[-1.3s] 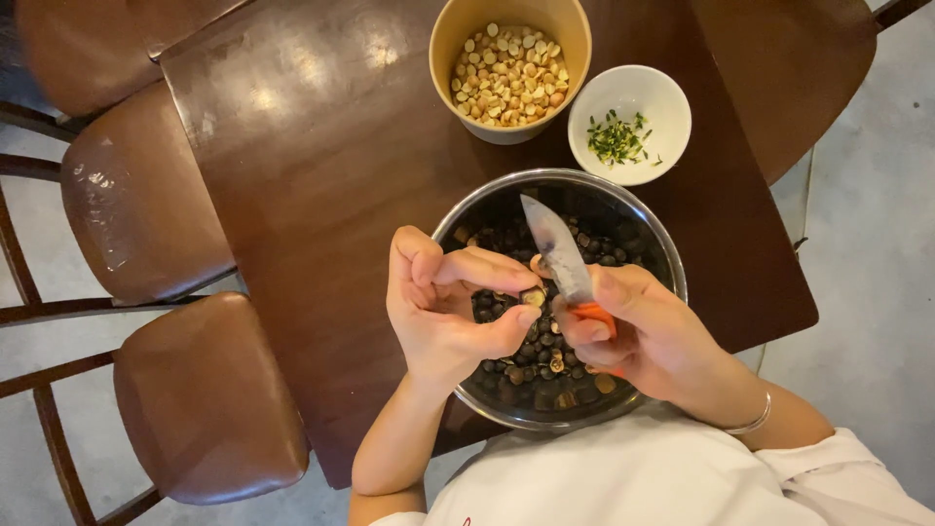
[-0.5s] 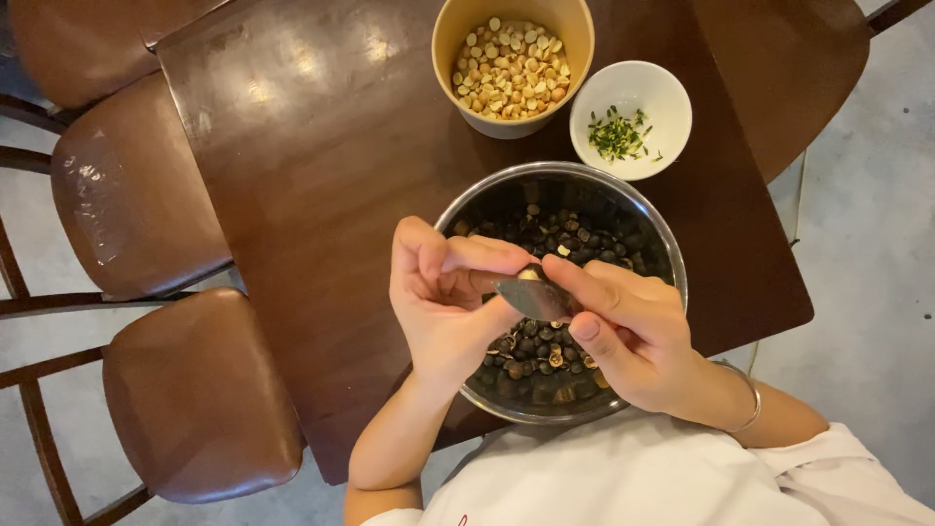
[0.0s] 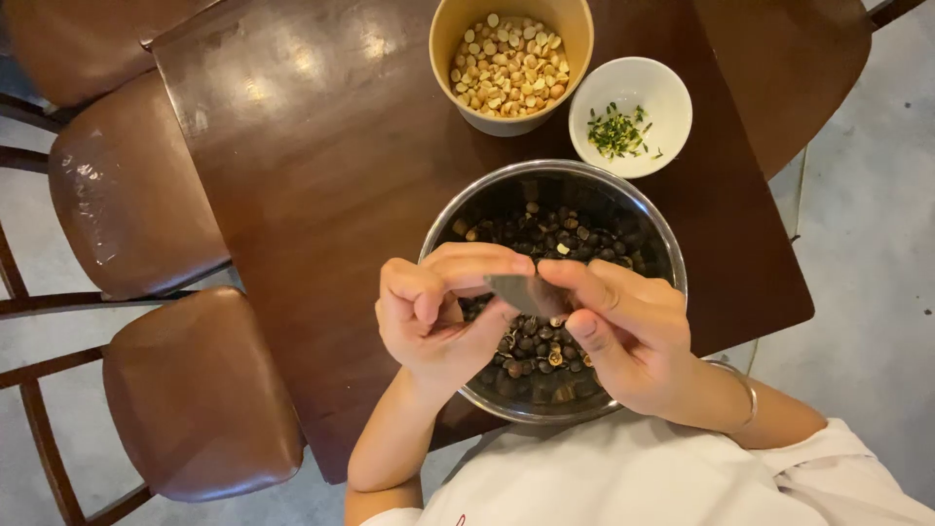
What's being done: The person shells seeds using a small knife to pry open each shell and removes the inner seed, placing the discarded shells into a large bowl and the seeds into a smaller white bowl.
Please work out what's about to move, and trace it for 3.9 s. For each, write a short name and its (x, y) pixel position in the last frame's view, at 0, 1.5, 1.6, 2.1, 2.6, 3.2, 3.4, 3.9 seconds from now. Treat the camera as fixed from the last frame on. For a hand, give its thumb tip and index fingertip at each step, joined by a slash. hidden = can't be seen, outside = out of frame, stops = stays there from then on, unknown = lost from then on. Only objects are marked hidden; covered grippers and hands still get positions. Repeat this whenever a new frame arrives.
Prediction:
small knife with orange handle: (544, 300) (546, 298) (551, 291) (564, 287) (547, 297) (537, 312) (545, 303) (569, 284)
left hand: (512, 289)/(434, 295) (526, 299)/(441, 284) (530, 302)/(441, 292) (525, 296)/(426, 276) (515, 291)/(437, 262) (513, 303)/(436, 279) (520, 304)/(436, 297) (528, 305)/(467, 332)
right hand: (571, 322)/(552, 263) (576, 322)/(544, 260) (585, 312)/(539, 261) (602, 280)/(560, 316) (582, 319)/(543, 257) (563, 334)/(539, 265) (579, 323)/(535, 270) (588, 266)/(555, 294)

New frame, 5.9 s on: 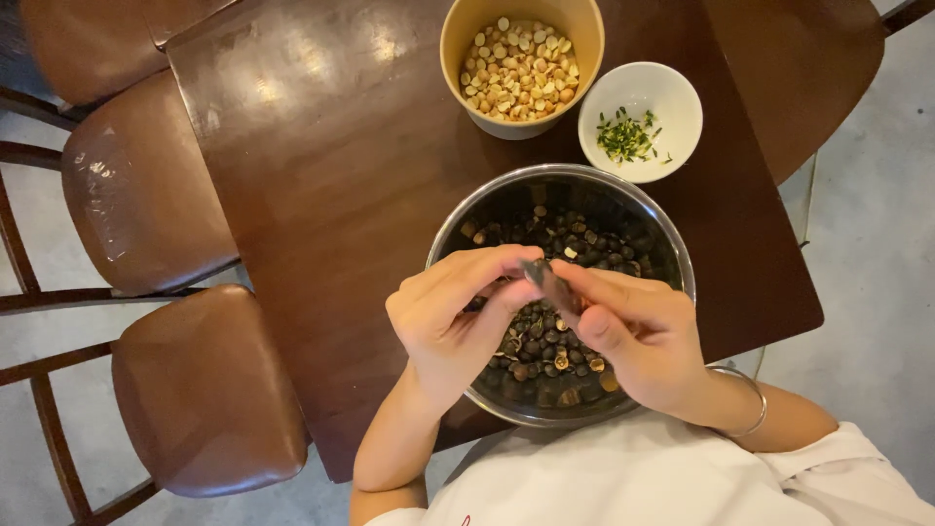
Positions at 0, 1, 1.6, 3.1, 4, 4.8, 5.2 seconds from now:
small knife with orange handle: (560, 295) (552, 317) (566, 295) (622, 252) (628, 257) (627, 268) (637, 282)
lotus seed with pale kernel: (536, 267) (543, 286) (540, 284) (547, 283) (571, 308) (572, 294) (563, 301)
left hand: (537, 276)/(523, 248) (504, 298)/(516, 264) (546, 288)/(533, 264) (538, 286)/(550, 259) (563, 299)/(571, 286) (565, 297)/(557, 271) (562, 307)/(554, 283)
right hand: (594, 321)/(562, 267) (576, 333)/(554, 270) (605, 319)/(565, 269) (609, 289)/(568, 251) (590, 283)/(580, 295) (582, 278)/(573, 271) (579, 298)/(571, 285)

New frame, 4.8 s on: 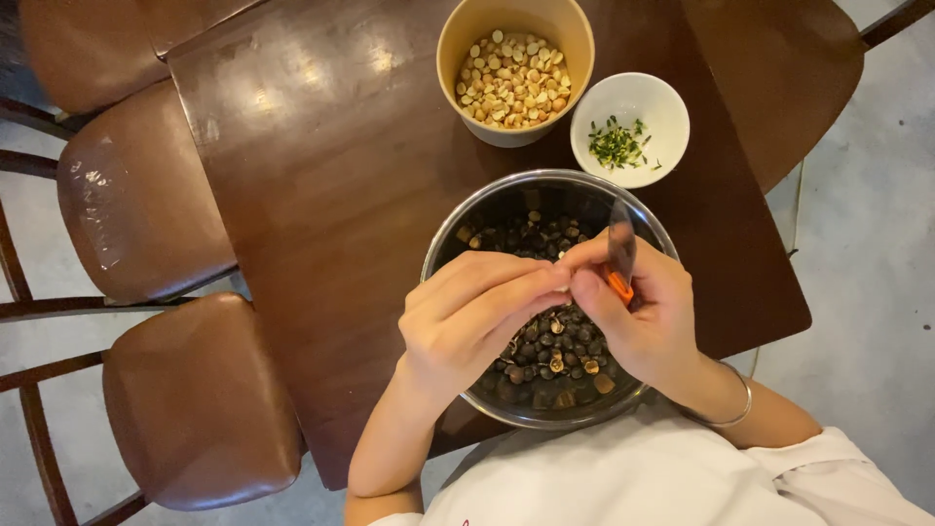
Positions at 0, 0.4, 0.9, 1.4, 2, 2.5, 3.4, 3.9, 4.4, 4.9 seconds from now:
small knife with orange handle: (619, 266) (630, 279) (635, 293) (606, 291) (563, 310) (568, 290) (525, 305) (592, 281) (545, 163) (633, 194)
lotus seed with pale kernel: (567, 291) (558, 298) (562, 291) (546, 279) (544, 292) (558, 278) (532, 285) (544, 285) (499, 226) (532, 251)
left hand: (560, 293)/(553, 266) (558, 303)/(550, 279) (564, 302)/(557, 271) (551, 294)/(538, 263) (546, 311)/(531, 279) (549, 294)/(545, 265) (539, 311)/(497, 264) (529, 288)/(510, 252) (503, 238)/(471, 213) (526, 260)/(507, 233)
right hand: (577, 276)/(567, 270) (573, 296)/(566, 283) (587, 273)/(585, 260) (633, 279)/(550, 252) (596, 325)/(531, 267) (598, 315)/(547, 250) (553, 325)/(534, 259) (623, 289)/(552, 252) (517, 190)/(506, 138) (587, 209)/(589, 197)

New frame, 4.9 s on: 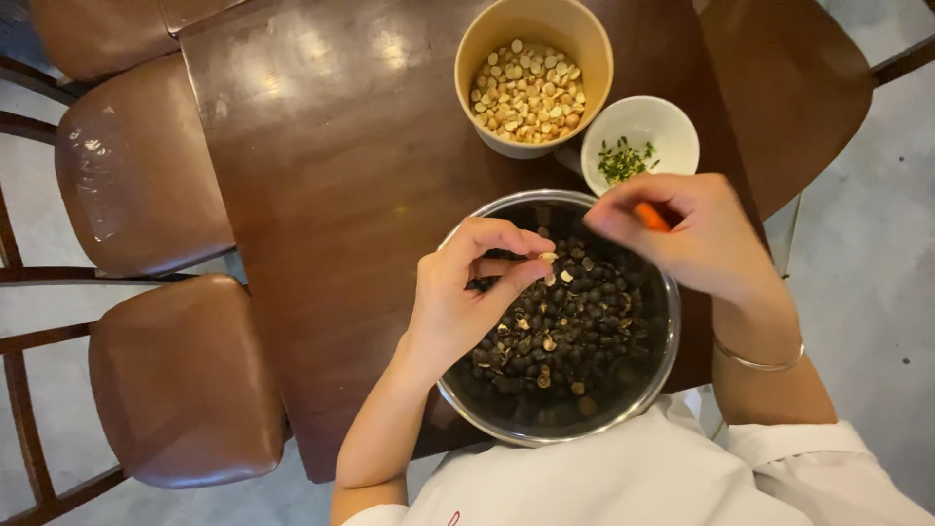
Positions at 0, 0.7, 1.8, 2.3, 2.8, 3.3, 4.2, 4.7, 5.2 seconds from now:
small knife with orange handle: (643, 212) (746, 163) (766, 183) (768, 186) (750, 190) (748, 193) (550, 367) (552, 370) (554, 333)
dark unshelled lotus seed: hidden hidden hidden hidden hidden hidden (540, 339) (542, 339) (542, 316)
left hand: (541, 266)/(526, 239) (526, 115)/(513, 98) (534, 302)/(544, 280) outside/(607, 518) (506, 301)/(531, 257) (526, 286)/(534, 257) (529, 350)/(515, 314) (557, 355)/(547, 326) (532, 329)/(524, 308)
right hand: (600, 223)/(601, 212) (709, 176)/(706, 177) (733, 193)/(722, 194) (733, 193)/(723, 196) (721, 204)/(708, 202) (730, 207)/(709, 191) (578, 367)/(545, 324) (580, 370)/(548, 326) (584, 347)/(554, 304)

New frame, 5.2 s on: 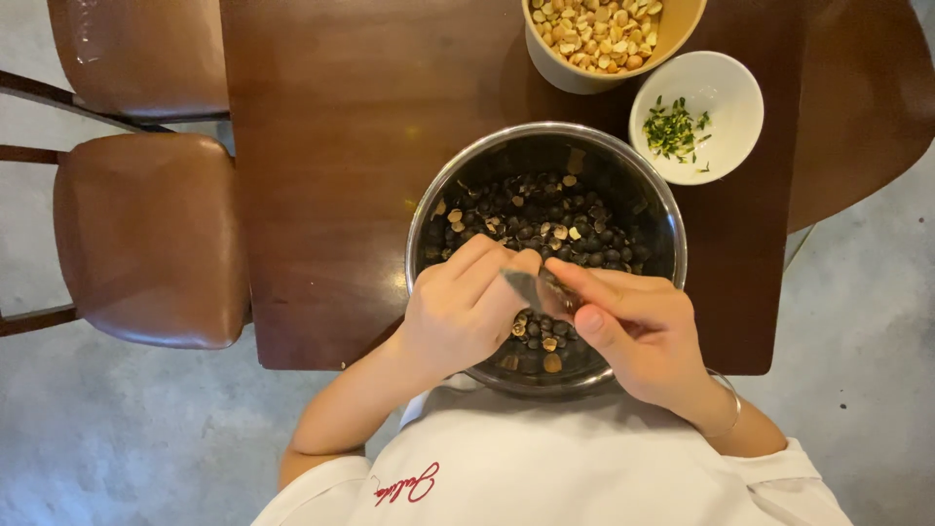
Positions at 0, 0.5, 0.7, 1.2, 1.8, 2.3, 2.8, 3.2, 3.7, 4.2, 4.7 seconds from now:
small knife with orange handle: (552, 295) (681, 239) (763, 232) (757, 242) (586, 305) (585, 310) (600, 267) (585, 290) (582, 298) (580, 277) (574, 296)
dark unshelled lotus seed: hidden hidden hidden hidden (580, 278) (565, 279) (587, 264) (584, 266) (581, 270) (585, 256) (583, 265)
left hand: (530, 285)/(529, 260) (507, 226)/(521, 179) (517, 251)/(522, 237) (547, 261)/(545, 250) (570, 286)/(599, 265) (570, 288)/(573, 268) (590, 272)/(578, 238) (566, 282)/(577, 258) (589, 292)/(586, 249) (556, 273)/(579, 240) (577, 291)/(590, 254)
right hand: (582, 318)/(560, 264) (708, 252)/(673, 180) (790, 240)/(742, 191) (787, 243)/(730, 216) (608, 316)/(594, 262) (599, 324)/(586, 269) (638, 277)/(569, 264) (611, 314)/(600, 268) (594, 320)/(611, 271) (598, 304)/(604, 273) (572, 313)/(599, 269)

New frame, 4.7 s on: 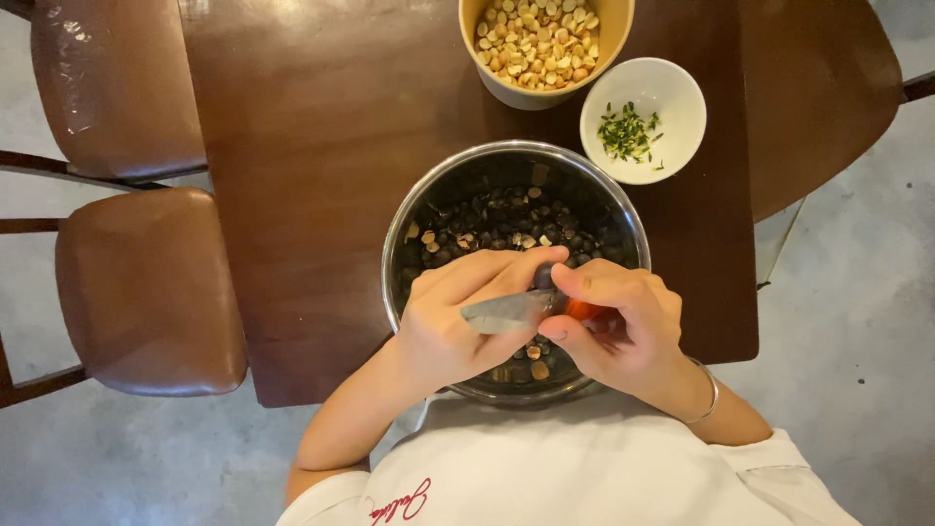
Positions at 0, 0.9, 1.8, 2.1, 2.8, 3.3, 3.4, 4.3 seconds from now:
small knife with orange handle: (541, 307) (544, 305) (540, 322) (573, 272) (526, 322) (524, 316) (530, 303) (510, 310)
dark unshelled lotus seed: (545, 276) (547, 280) (546, 293) (548, 278) (524, 288) (523, 290) (522, 289) (516, 280)
left hand: (542, 302)/(546, 265) (541, 307)/(552, 267) (545, 317)/(551, 269) (534, 292)/(541, 264) (515, 295)/(525, 265) (499, 298)/(518, 266) (509, 290)/(520, 273) (518, 307)/(524, 254)
right hand: (541, 323)/(561, 278) (553, 324)/(569, 283) (556, 338)/(571, 293) (592, 303)/(579, 266) (545, 333)/(534, 276) (549, 331)/(537, 281) (561, 325)/(541, 278) (539, 328)/(524, 267)

